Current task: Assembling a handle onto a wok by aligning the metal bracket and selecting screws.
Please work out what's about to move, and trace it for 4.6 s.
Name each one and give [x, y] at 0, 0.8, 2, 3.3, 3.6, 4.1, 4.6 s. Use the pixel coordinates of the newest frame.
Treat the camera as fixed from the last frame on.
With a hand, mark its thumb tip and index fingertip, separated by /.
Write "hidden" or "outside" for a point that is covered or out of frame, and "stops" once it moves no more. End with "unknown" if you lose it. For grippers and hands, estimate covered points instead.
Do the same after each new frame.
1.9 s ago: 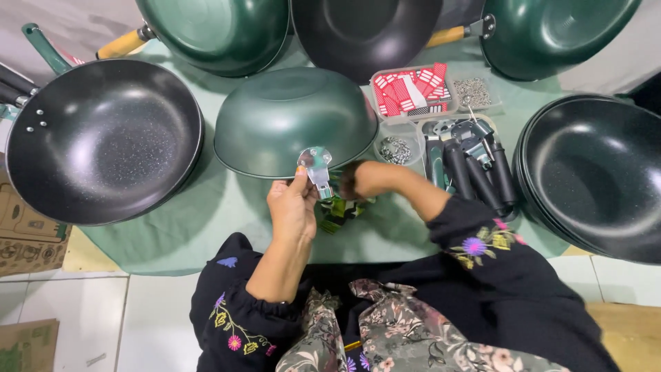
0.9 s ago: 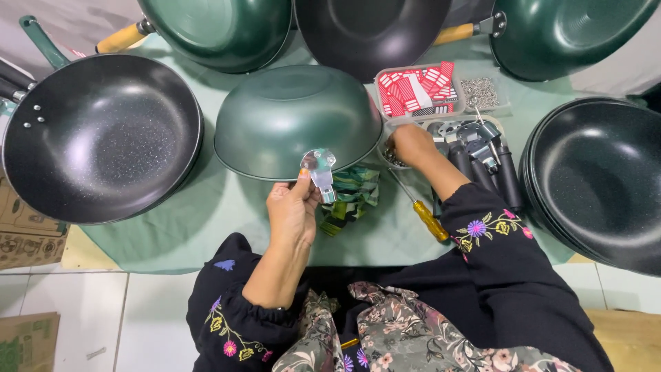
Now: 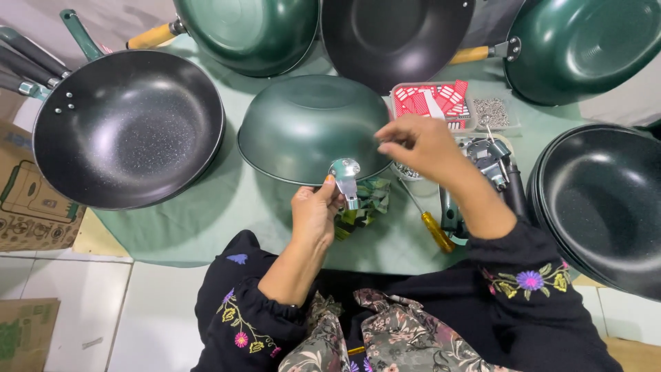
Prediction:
metal handle bracket: [346, 180] [350, 196] stops
right hand: [384, 151]/[381, 141] [335, 172]/[338, 177] [338, 170]/[341, 174] [332, 171]/[343, 176] [337, 175]/[342, 171] [334, 173]/[342, 174] [334, 167]/[344, 175]

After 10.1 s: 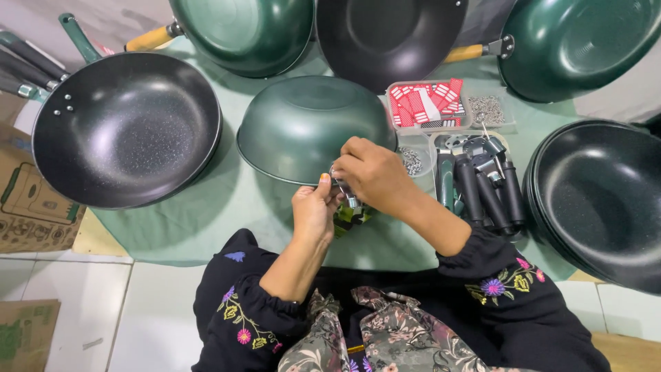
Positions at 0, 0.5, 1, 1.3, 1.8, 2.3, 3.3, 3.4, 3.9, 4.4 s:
right hand: [331, 169]/[341, 169] [332, 164]/[341, 173] [334, 164]/[340, 177] [334, 164]/[340, 172] [333, 165]/[345, 174] [353, 154]/[357, 156] [353, 172]/[358, 164] [349, 171]/[358, 170] [346, 169]/[351, 166] [340, 164]/[349, 166]

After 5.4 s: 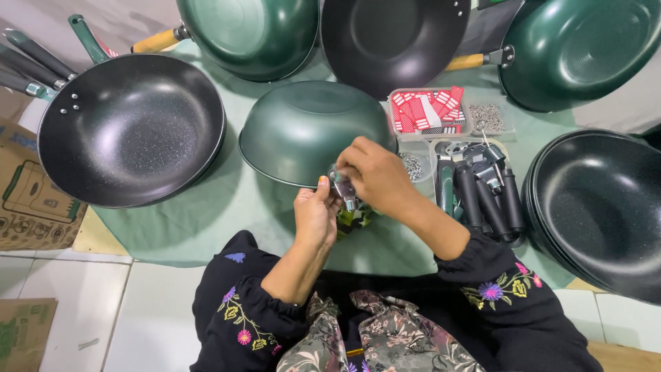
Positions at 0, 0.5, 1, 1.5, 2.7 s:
green wok without handle: [317, 133] [318, 134] [318, 133] [320, 115] [333, 148]
metal handle bracket: [343, 185] [344, 185] [351, 183] [368, 163] [421, 170]
left hand: [322, 177]/[324, 180] [325, 177]/[324, 184] [328, 175]/[330, 179] [348, 156]/[350, 158] [373, 185]/[380, 177]
right hand: [340, 171]/[346, 172] [348, 169]/[353, 169] [386, 183]/[370, 119] [379, 154]/[392, 106] [374, 196]/[367, 197]

